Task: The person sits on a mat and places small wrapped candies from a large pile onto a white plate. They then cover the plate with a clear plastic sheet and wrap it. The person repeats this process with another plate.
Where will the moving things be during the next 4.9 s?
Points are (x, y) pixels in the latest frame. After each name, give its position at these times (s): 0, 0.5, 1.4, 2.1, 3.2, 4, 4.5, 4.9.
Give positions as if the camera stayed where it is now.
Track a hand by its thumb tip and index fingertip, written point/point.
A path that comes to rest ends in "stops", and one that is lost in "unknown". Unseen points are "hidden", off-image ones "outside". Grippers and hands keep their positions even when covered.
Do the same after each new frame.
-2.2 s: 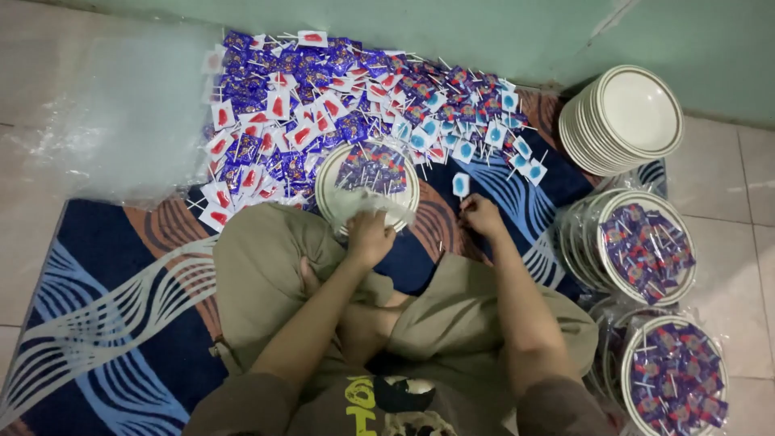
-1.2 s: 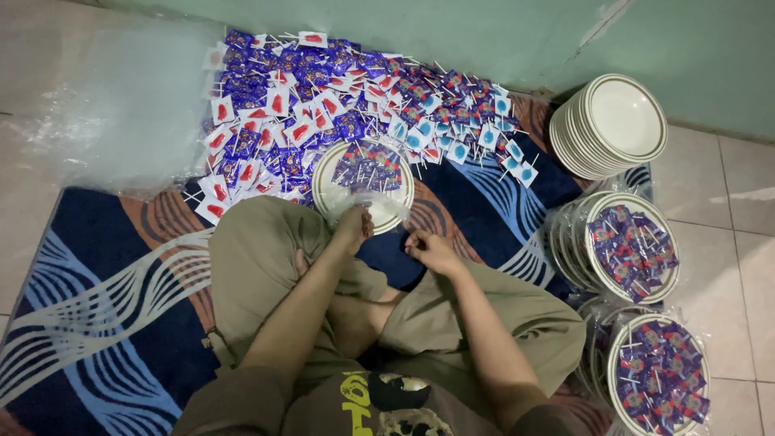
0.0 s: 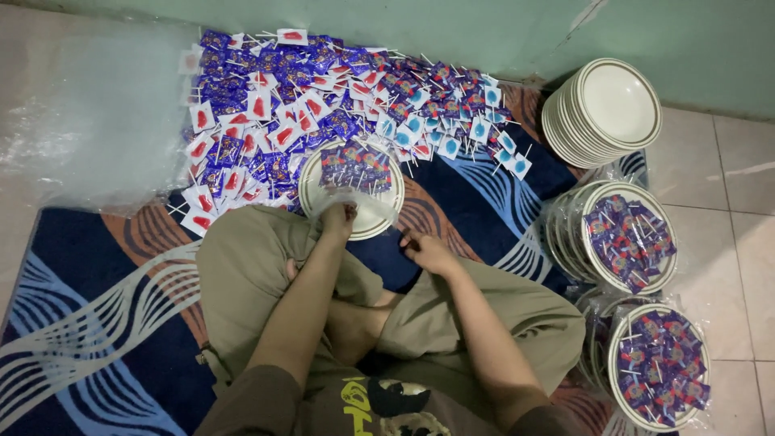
blue wrapped lollipop: hidden hidden (504, 182) (382, 232) hidden hidden hidden hidden
blue wrapped lollipop: (519, 166) (519, 166) (519, 166) (519, 166) (519, 166) (523, 172) (460, 180) (443, 201)
left hand: (349, 205)/(343, 202) (355, 211)/(352, 216) (379, 217)/(369, 227) (377, 233)/(373, 216) (379, 225)/(358, 216) (370, 238)/(360, 210) (374, 237)/(365, 220) (372, 231)/(364, 213)
right hand: (403, 251)/(401, 242) (446, 205)/(445, 200) (491, 192)/(495, 191) (401, 242)/(398, 233) (477, 193)/(475, 191) (498, 191)/(510, 174) (453, 205)/(456, 181) (448, 205)/(446, 200)

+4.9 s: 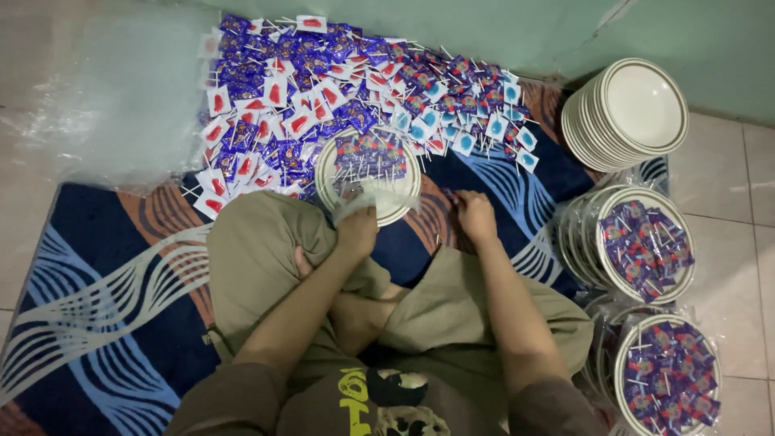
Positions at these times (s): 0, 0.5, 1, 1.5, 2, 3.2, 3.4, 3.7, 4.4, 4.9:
blue wrapped lollipop: (452, 196) (388, 203) hidden hidden hidden hidden hidden hidden hidden hidden
blue wrapped lollipop: (464, 143) (464, 143) (464, 143) (464, 143) (464, 143) (385, 205) (381, 200) hidden hidden hidden
blue wrapped lollipop: (527, 160) (527, 160) (527, 160) (527, 160) (527, 160) (527, 160) (527, 160) (527, 160) (526, 156) (493, 177)
left hand: (378, 223)/(371, 204) (381, 231)/(378, 195) (384, 238)/(382, 207) (387, 233)/(381, 202) (391, 233)/(387, 202) (377, 208)/(375, 208) (384, 208)/(377, 204) (400, 226)/(388, 202) stops
right hand: (457, 200)/(455, 195) (402, 213)/(402, 200) (405, 214)/(403, 208) (449, 194)/(450, 188) (455, 180)/(463, 154) (406, 231)/(410, 219) (410, 230)/(413, 219) (420, 221)/(420, 211) (494, 176)/(494, 158) (493, 191)/(482, 175)

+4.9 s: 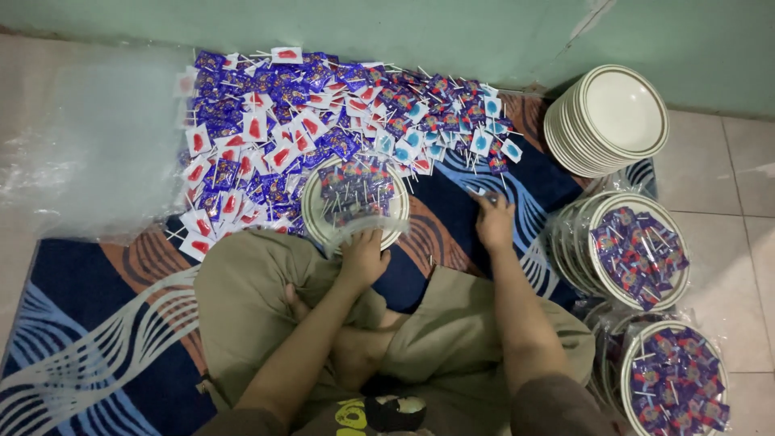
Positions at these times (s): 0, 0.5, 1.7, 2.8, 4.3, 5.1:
blue wrapped lollipop: (482, 194) (415, 251) hidden hidden hidden hidden
blue wrapped lollipop: hidden hidden hidden hidden (496, 165) (451, 194)
left hand: (389, 252)/(380, 235) (386, 240)/(390, 237) (381, 251)/(373, 229) (395, 250)/(389, 238) (378, 267)/(373, 240) (380, 258)/(369, 228)
right hand: (482, 209)/(470, 194) (425, 239)/(417, 228) (424, 227)/(426, 219) (473, 201)/(472, 195) (472, 202)/(483, 185) (460, 213)/(465, 203)

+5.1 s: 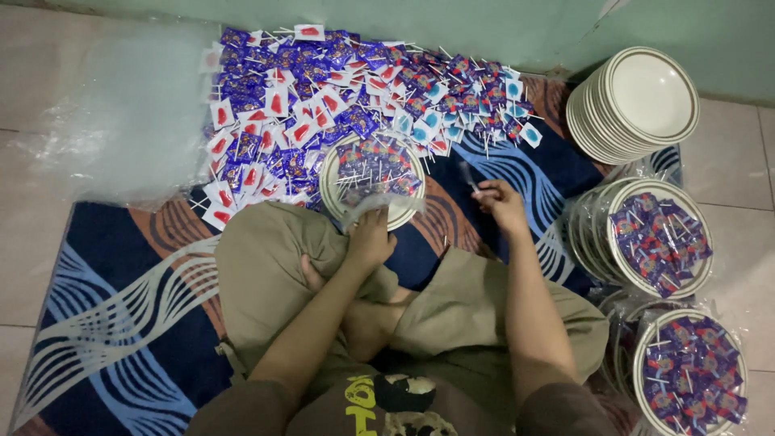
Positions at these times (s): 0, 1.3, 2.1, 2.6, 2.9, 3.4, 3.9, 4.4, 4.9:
blue wrapped lollipop: hidden hidden hidden (478, 166) (449, 179) hidden hidden hidden hidden
left hand: (393, 236)/(384, 206) (394, 241)/(390, 209) (395, 242)/(394, 210) (396, 242)/(390, 210) (392, 236)/(390, 209) (395, 243)/(399, 222) (392, 244)/(380, 215) stops
right hand: (476, 195)/(481, 185) (462, 182)/(470, 165) (475, 174)/(480, 156) (480, 191)/(481, 187) (463, 209)/(459, 197) (407, 230)/(404, 222) (403, 230)/(400, 225) (438, 203)/(455, 179) (466, 169)/(485, 151)

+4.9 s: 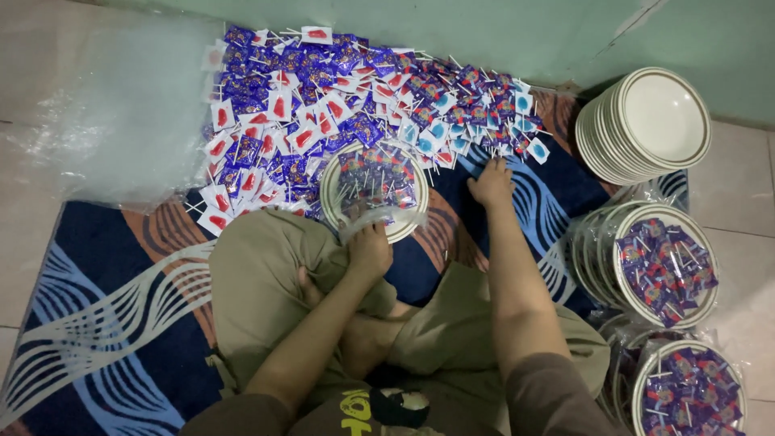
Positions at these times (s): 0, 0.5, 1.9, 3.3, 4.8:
blue wrapped lollipop: hidden hidden hidden (446, 194) (382, 222)
left hand: (390, 245)/(379, 226) (391, 246)/(381, 226) (403, 251)/(398, 220) (401, 239)/(400, 225) (385, 233)/(376, 226)
right hand: (470, 179)/(491, 161) (486, 209)/(490, 202) (458, 204)/(459, 191) (460, 231)/(455, 209) (394, 250)/(395, 222)

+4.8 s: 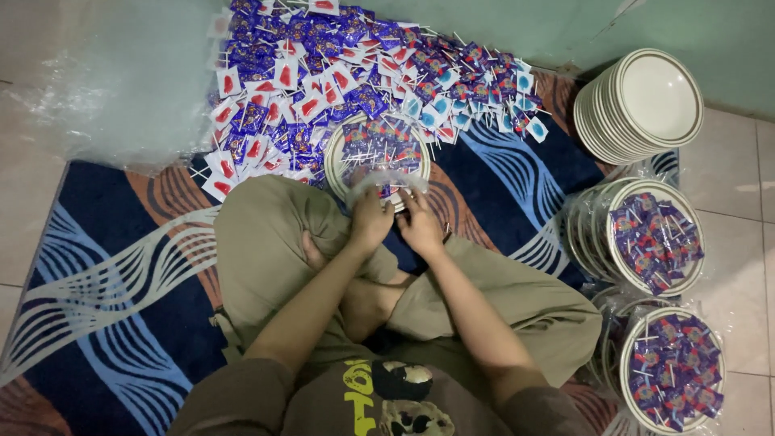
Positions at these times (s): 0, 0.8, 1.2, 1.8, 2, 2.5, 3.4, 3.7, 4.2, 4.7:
blue wrapped lollipop: (536, 128) (536, 128) (536, 128) (535, 132) (532, 144) (484, 183) (391, 212) (380, 192) hidden hidden
left hand: (388, 201)/(379, 194) (404, 224)/(403, 188) (403, 215)/(400, 191) (401, 213)/(399, 194) (403, 211)/(401, 191) (402, 223)/(405, 193) (381, 209)/(379, 208) (380, 200)/(377, 196) (395, 220)/(401, 192) (392, 217)/(393, 190)
right hand: (397, 217)/(399, 190) (450, 182)/(449, 176) (497, 168)/(515, 142) (497, 167)/(536, 139) (500, 168)/(527, 157) (492, 207)/(496, 194) (417, 222)/(422, 210) (413, 227)/(415, 219) (407, 223)/(412, 209) (407, 202)/(402, 205)

